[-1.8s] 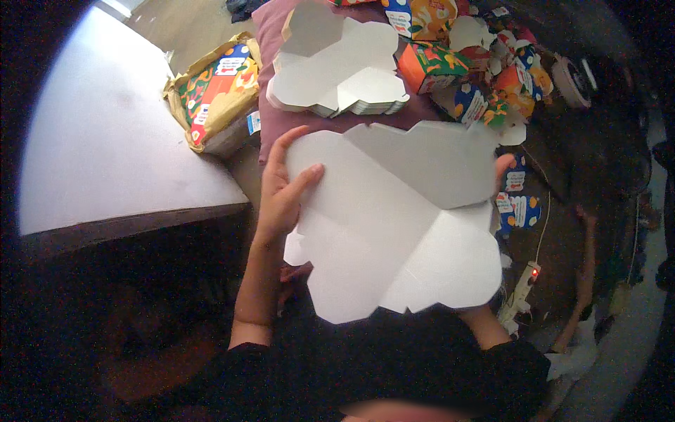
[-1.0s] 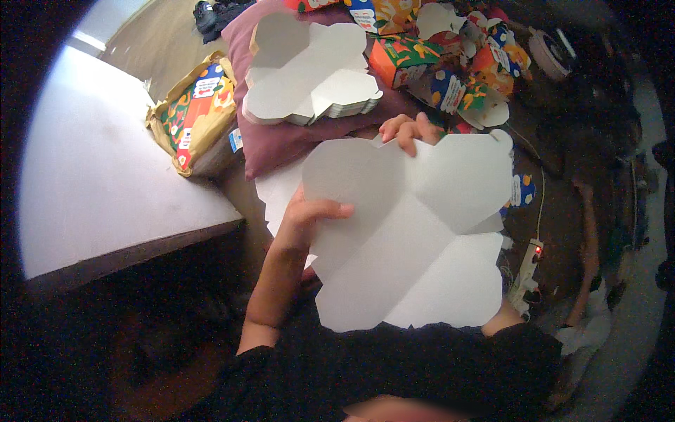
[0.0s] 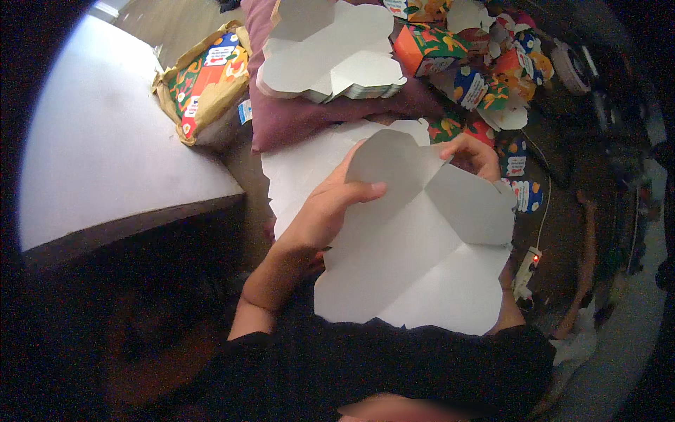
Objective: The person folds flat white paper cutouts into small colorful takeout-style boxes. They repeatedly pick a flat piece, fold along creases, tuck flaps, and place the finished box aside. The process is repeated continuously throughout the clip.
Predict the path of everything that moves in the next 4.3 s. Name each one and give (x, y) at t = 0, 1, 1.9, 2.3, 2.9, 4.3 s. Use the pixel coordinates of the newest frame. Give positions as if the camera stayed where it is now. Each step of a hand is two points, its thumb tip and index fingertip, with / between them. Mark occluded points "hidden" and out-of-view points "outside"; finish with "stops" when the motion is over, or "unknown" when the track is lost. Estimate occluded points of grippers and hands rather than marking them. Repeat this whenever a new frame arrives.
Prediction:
bunch of white paper cutouts: (411, 237) (408, 226) (416, 240) (418, 256) (403, 265) (425, 237)
left hand: (381, 186)/(381, 151) (371, 167)/(362, 103) (374, 193)/(377, 160) (386, 226)/(417, 186) (400, 200)/(410, 157) (367, 198)/(347, 132)
right hand: (447, 172)/(446, 162) (465, 120)/(451, 151) (463, 133)/(448, 145) (442, 159)/(422, 150) (435, 143)/(417, 183) (450, 134)/(411, 149)

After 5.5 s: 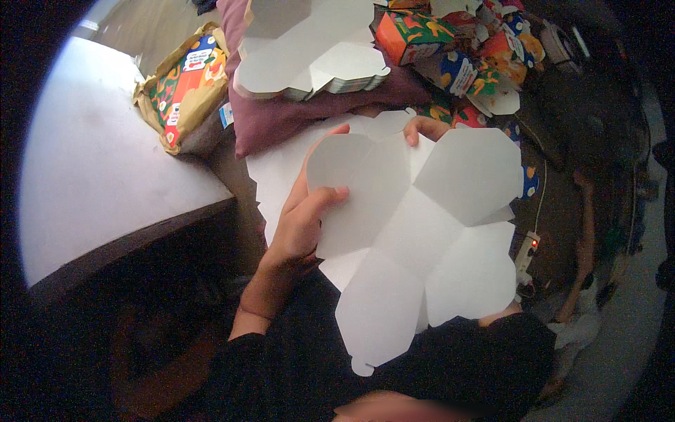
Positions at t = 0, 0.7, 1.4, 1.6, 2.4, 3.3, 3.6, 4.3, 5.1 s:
bunch of white paper cutouts: (416, 237) (401, 222) (341, 185) (342, 186) (307, 191) stops
colorful paper takeout box: hidden hidden hidden hidden (338, 217) (334, 188) (334, 184) (381, 232) (374, 231)
left hand: (343, 195)/(341, 133) (309, 192)/(306, 136) (293, 159)/(271, 135) (292, 165)/(268, 140) (263, 201)/(345, 186) (330, 230)/(341, 192) (338, 229)/(348, 177) (360, 211)/(391, 188) (371, 238)/(382, 200)
right hand: (435, 134)/(419, 148) (434, 150)/(415, 122) (387, 175)/(398, 147) (391, 182)/(397, 156) (408, 256)/(408, 237) (386, 224)/(400, 214) (413, 230)/(401, 192) (393, 184)/(378, 168) (423, 208)/(411, 185)

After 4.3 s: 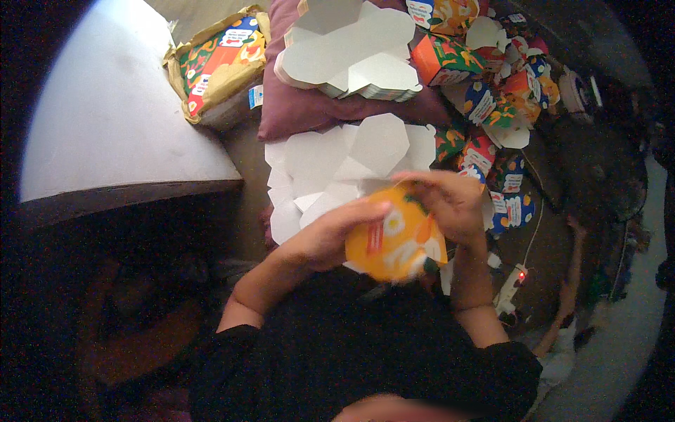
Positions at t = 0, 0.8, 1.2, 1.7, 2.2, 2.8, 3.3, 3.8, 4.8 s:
bunch of white paper cutouts: (343, 177) (343, 177) (343, 177) (344, 174) (330, 175) (311, 177) (313, 174) (320, 168) (324, 159)
colorful paper takeout box: (395, 230) (389, 228) (377, 262) (380, 190) stops
left hand: (387, 202)/(412, 190) (392, 229)/(402, 200) (362, 334)/(420, 258) (303, 139)/(297, 132) (347, 161)/(359, 123) (347, 169)/(351, 158) (343, 171)/(348, 158) (342, 169)/(347, 158) (335, 171)/(340, 158)
right hand: (413, 188)/(402, 171) (440, 212)/(430, 190) (436, 286)/(427, 224) (460, 150)/(446, 149) (413, 162)/(406, 168) (359, 154)/(360, 150) (370, 171)/(367, 160) (371, 162)/(366, 155) (379, 188)/(363, 176)

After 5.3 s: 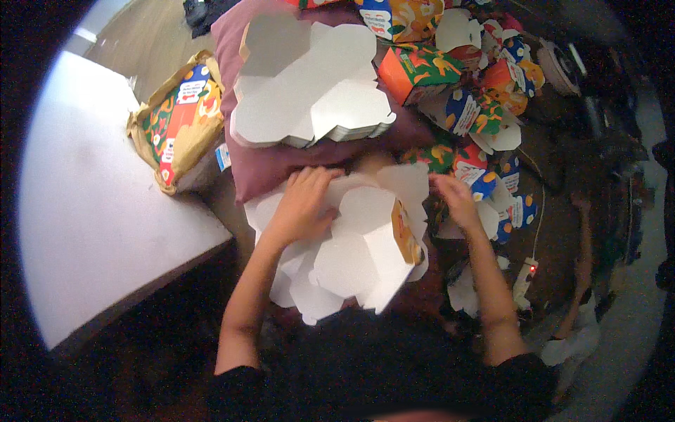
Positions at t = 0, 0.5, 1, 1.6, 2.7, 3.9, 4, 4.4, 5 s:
bunch of white paper cutouts: (322, 232) (334, 247) stops
colorful paper takeout box: (367, 248) (375, 260) (354, 292) (338, 331) (366, 323) (376, 331) (379, 329) (367, 325) (350, 270)
left hand: (333, 212)/(338, 174) (353, 238)/(341, 204) (315, 257)/(309, 213) (316, 285)/(348, 256) (370, 300)/(382, 289) (375, 305)/(392, 287) (374, 304)/(390, 289) (360, 302)/(377, 285) (371, 308)/(380, 263)
right hand: (437, 186)/(426, 179) (412, 212)/(404, 201) (458, 262)/(439, 236) (408, 317)/(397, 290) (389, 284)/(386, 268) (425, 298)/(414, 292) (425, 298)/(413, 295) (411, 294)/(393, 272) (386, 299)/(425, 244)

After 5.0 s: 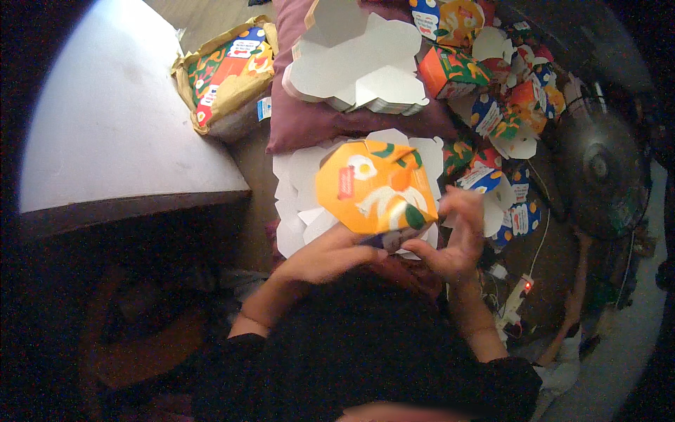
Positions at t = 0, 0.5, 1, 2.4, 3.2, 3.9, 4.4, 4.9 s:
colorful paper takeout box: (380, 195) (436, 185) (527, 20) (500, 49) stops
colorful paper takeout box: hidden (360, 201) (362, 199) (371, 254) (369, 190) (394, 241) (396, 249) (386, 212)
left hand: (383, 255)/(398, 217) (352, 204)/(367, 200) (334, 193)/(315, 162) (341, 234)/(365, 182) (359, 210)/(355, 162) (382, 233)/(397, 194) (387, 223)/(401, 214) (357, 207)/(400, 189)
right hand: (399, 248)/(446, 188) (448, 234)/(464, 151) (530, 76)/(563, 61) (442, 238)/(448, 228) (407, 229)/(414, 212) (418, 196)/(417, 186) (435, 231)/(424, 219) (423, 241)/(426, 218)

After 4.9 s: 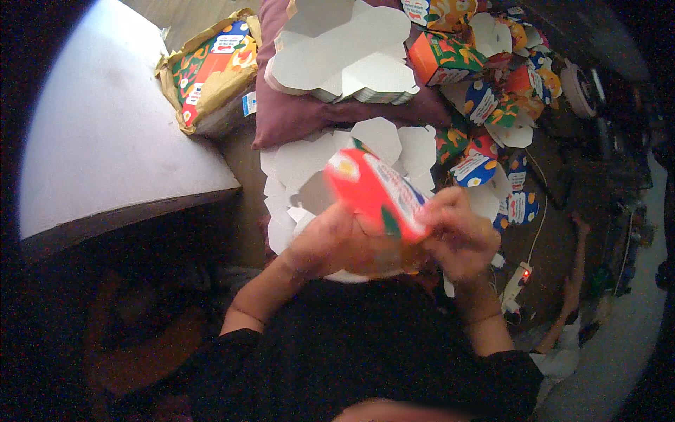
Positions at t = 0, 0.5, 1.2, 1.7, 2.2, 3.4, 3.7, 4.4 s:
colorful paper takeout box: (374, 211) (334, 210) (345, 187) (353, 207) (388, 218) (512, 136) outside outside
left hand: (341, 209)/(390, 184) (285, 179)/(339, 161) (342, 207)/(351, 187) (342, 208)/(346, 168) (393, 241)/(396, 206) (353, 186)/(347, 157) (311, 175)/(276, 146) (280, 164)/(272, 152)
right hand: (415, 239)/(417, 215) (395, 254)/(398, 223) (394, 218)/(407, 206) (388, 224)/(393, 158) (433, 183)/(430, 158) (532, 178)/(541, 100) (518, 49)/(552, 26) (412, 186)/(412, 160)

